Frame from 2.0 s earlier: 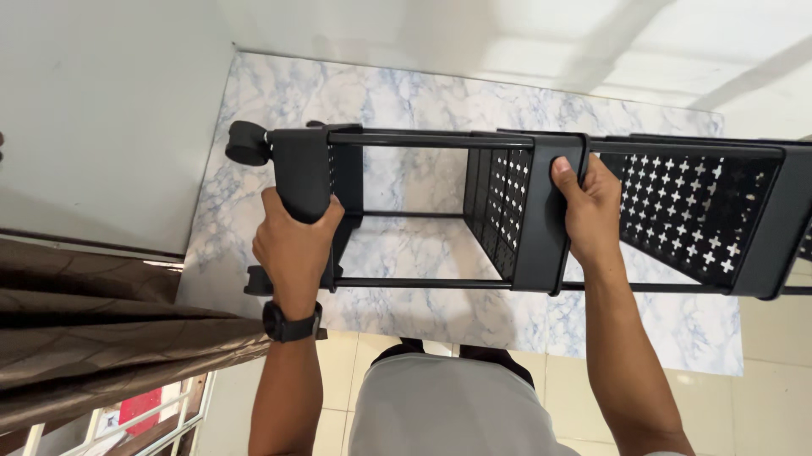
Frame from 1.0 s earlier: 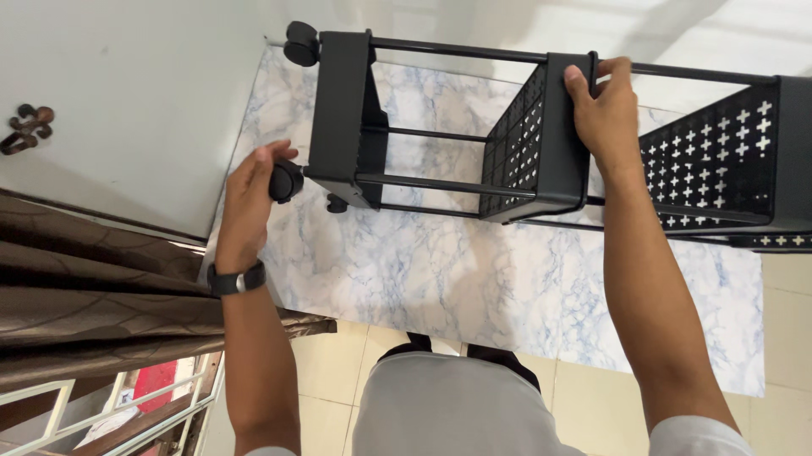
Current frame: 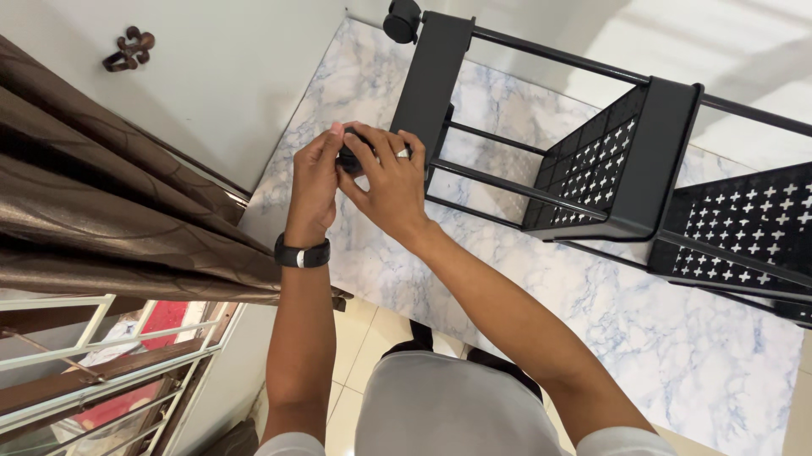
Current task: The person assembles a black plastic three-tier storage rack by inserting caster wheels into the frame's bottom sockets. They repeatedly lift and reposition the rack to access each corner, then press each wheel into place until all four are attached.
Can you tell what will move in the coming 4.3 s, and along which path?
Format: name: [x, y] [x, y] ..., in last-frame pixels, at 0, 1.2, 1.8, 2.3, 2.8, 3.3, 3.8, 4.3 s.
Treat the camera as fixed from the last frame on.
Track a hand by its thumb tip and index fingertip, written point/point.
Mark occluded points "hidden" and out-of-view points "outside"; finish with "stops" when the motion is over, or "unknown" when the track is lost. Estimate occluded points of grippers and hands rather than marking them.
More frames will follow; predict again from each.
black plastic tiered storage rack with caster wheels: [660, 196] [660, 196] [696, 185] [725, 217] [684, 232] [663, 229] [648, 221] [641, 202]
left hand: [334, 127]/[358, 128] [419, 181]/[386, 146] [431, 171]/[411, 146] [421, 180]/[400, 155] [410, 188]/[387, 181] [410, 184]/[386, 185] [412, 163]/[389, 167] [421, 147]/[397, 152]
right hand: [343, 170]/[349, 136] [589, 223]/[618, 210] [576, 204]/[580, 200] [616, 186]/[622, 179] [597, 170]/[596, 162] [580, 163]/[576, 160] [572, 147]/[569, 145] [572, 135]/[571, 134]

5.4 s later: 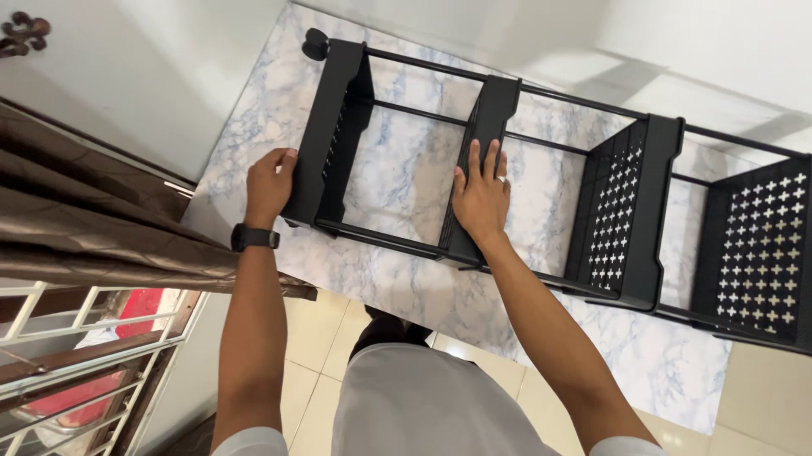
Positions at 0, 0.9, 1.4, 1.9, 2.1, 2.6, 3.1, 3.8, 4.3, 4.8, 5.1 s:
black plastic tiered storage rack with caster wheels: [548, 190] [546, 202] [546, 202] [546, 202] [546, 202] [546, 202] [546, 202] [580, 196] [596, 220] [601, 196] [604, 187]
left hand: [291, 152]/[291, 152] [253, 203]/[272, 195] [267, 191]/[288, 199] [270, 188]/[288, 198] [269, 198]/[287, 208] [309, 242]/[294, 213] [340, 243]/[307, 218] [340, 201]/[304, 185] [328, 178]/[285, 167] [357, 127]/[307, 100] [355, 102]/[312, 68]
right hand: [458, 172]/[475, 143] [443, 177]/[454, 158] [267, 228]/[254, 194] [274, 224]/[276, 200] [294, 219]/[289, 195] [422, 238]/[422, 231] [456, 287]/[473, 273] [515, 237]/[521, 237] [544, 207]/[545, 196] [558, 148]/[558, 139] [568, 128]/[585, 100]

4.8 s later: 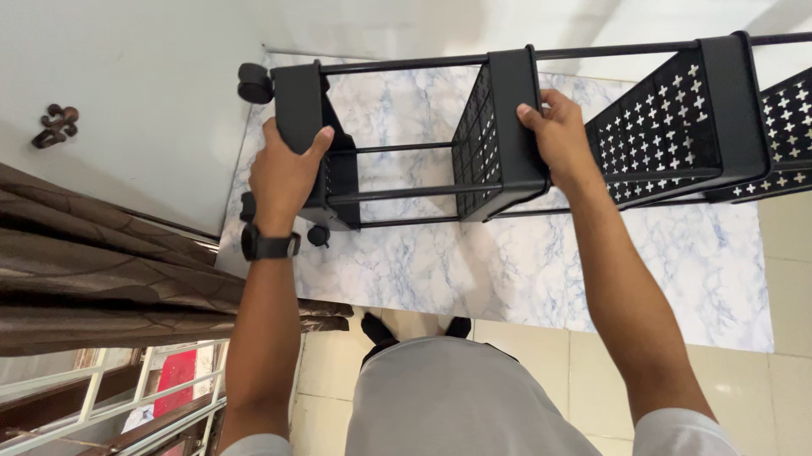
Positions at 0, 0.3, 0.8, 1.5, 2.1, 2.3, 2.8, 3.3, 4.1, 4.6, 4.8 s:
black plastic tiered storage rack with caster wheels: [571, 139] [571, 130] [567, 134] [513, 145] [513, 145] [513, 145] [513, 145] [535, 129] [544, 123] [519, 140] [499, 155]
left hand: [332, 134]/[283, 123] [325, 113]/[280, 94] [251, 141]/[268, 125] [231, 143]/[264, 156] [228, 142]/[261, 161] [229, 143]/[262, 162] [288, 202]/[293, 187] [328, 198]/[283, 193] [321, 192]/[283, 190] [271, 165]/[234, 146] [257, 148]/[223, 122]
right hand: [520, 106]/[518, 99] [523, 86]/[534, 58] [529, 89]/[542, 60] [283, 194]/[252, 156] [265, 178]/[241, 156] [265, 179]/[246, 154] [418, 198]/[414, 193] [557, 212]/[581, 201] [663, 172]/[682, 161] [672, 121]/[686, 133] [635, 117]/[657, 126]

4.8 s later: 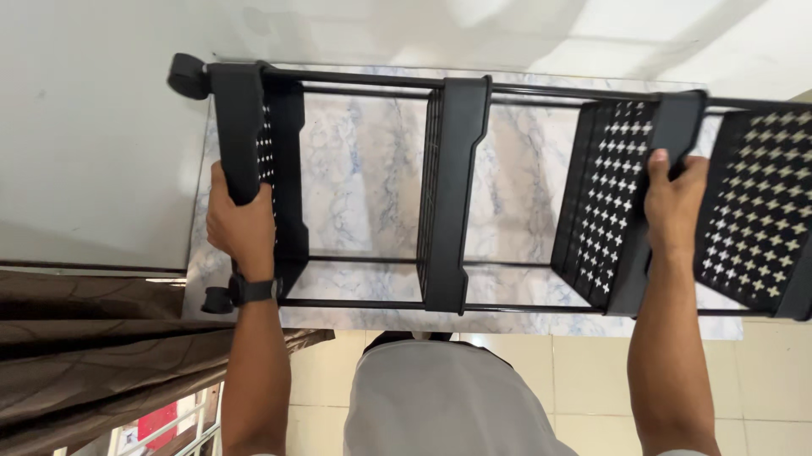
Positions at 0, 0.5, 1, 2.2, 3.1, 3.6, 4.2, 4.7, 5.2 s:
black plastic tiered storage rack with caster wheels: [527, 196] [511, 188] [512, 175] [529, 181] [527, 182] [531, 176] stops
left hand: [265, 189]/[227, 163] [271, 172]/[247, 152] [275, 162]/[245, 144] [563, 277]/[556, 256] [569, 261]/[546, 258] [570, 259]/[545, 254] [559, 257]/[538, 250] [554, 255]/[534, 249] [458, 224]/[434, 208]
right hand: [659, 153]/[679, 159] [610, 128]/[633, 132] [599, 111]/[623, 119] [640, 273]/[639, 263] [635, 256]/[632, 249] [633, 250]/[631, 248] [654, 245]/[652, 247] [654, 242]/[652, 244] [654, 255]/[652, 245]

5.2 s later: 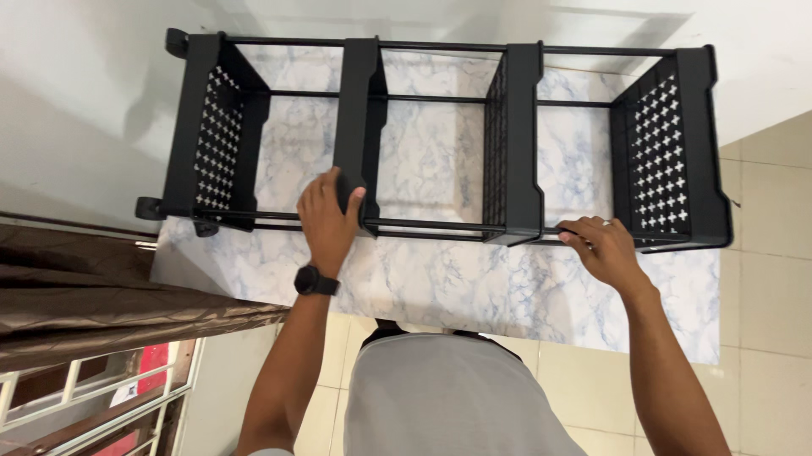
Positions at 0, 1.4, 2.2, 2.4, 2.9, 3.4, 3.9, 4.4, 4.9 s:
black plastic tiered storage rack with caster wheels: [435, 148] [439, 148] [435, 149] [431, 147] [432, 159] [432, 159] [434, 159] [436, 155] [431, 167]
left hand: [364, 192]/[343, 175] [599, 243]/[602, 224] [640, 251]/[639, 234] [554, 231]/[566, 216] [309, 214]/[303, 208] [312, 243]/[306, 236] [381, 247]/[339, 227] [378, 233]/[345, 221] [356, 184]/[311, 172]
right hand: [563, 238]/[564, 229] [720, 224]/[713, 227] [697, 221]/[687, 239] [702, 218]/[691, 233] [564, 230]/[572, 216] [563, 235]/[575, 228] [503, 255]/[507, 244] [516, 242]/[524, 227] [553, 204]/[551, 209]

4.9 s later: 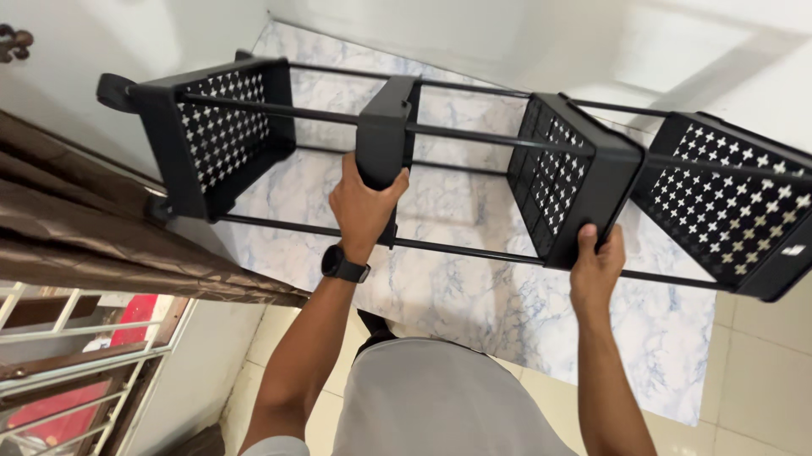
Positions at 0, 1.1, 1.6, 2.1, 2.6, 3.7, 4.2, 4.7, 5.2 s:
black plastic tiered storage rack with caster wheels: [472, 171] [469, 141] [462, 139] [445, 164] [446, 161] [449, 161] [441, 165] [445, 162] [443, 157]
left hand: [406, 172]/[364, 154] [386, 113]/[361, 106] [329, 111]/[321, 124] [291, 126]/[286, 138] [463, 223]/[459, 193] [470, 218]/[461, 197] [436, 212]/[422, 196] [439, 211]/[425, 193] [319, 165]/[318, 149]
right hand: [588, 223]/[584, 227] [614, 148]/[627, 145] [636, 158]/[633, 176] [604, 198]/[605, 200] [592, 236]/[596, 221] [612, 235]/[619, 227] [801, 251]/[769, 260] [796, 251]/[782, 249] [687, 246]/[687, 249]

